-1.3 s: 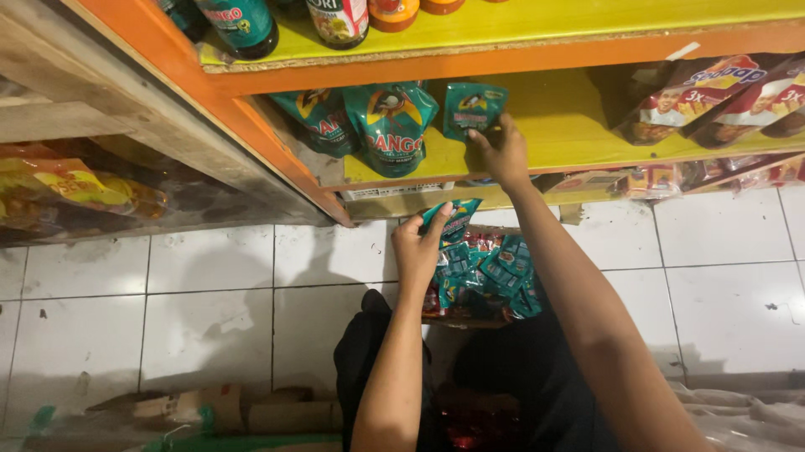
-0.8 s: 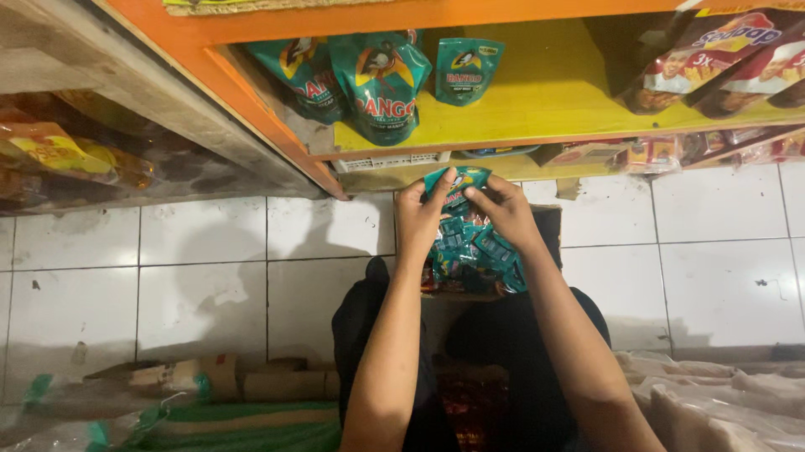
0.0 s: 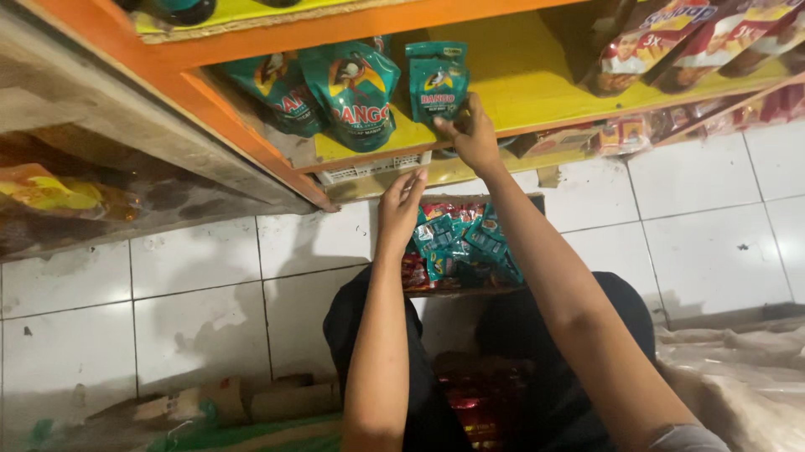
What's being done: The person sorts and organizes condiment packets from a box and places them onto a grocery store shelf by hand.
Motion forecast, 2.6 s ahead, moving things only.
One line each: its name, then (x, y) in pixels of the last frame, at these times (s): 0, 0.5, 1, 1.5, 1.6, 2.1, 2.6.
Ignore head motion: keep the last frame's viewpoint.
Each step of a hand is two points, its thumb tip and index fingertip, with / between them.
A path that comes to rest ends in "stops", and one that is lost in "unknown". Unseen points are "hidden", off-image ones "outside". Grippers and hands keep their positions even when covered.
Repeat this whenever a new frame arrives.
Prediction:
small teal Bango pouch: (438, 89) (435, 187) (405, 242) (409, 208) (414, 191) (391, 96) (406, 81)
left hand: (421, 176)/(421, 169) (411, 210)/(408, 196) (394, 282)/(385, 261) (377, 232)/(377, 215) (380, 217)/(380, 200) (383, 196)/(386, 187) (403, 192)/(405, 184)
right hand: (436, 119)/(453, 104) (440, 217)/(441, 206) (427, 283)/(435, 252) (429, 251)/(431, 221) (433, 214)/(430, 202) (417, 112)/(415, 107) (404, 110)/(426, 89)

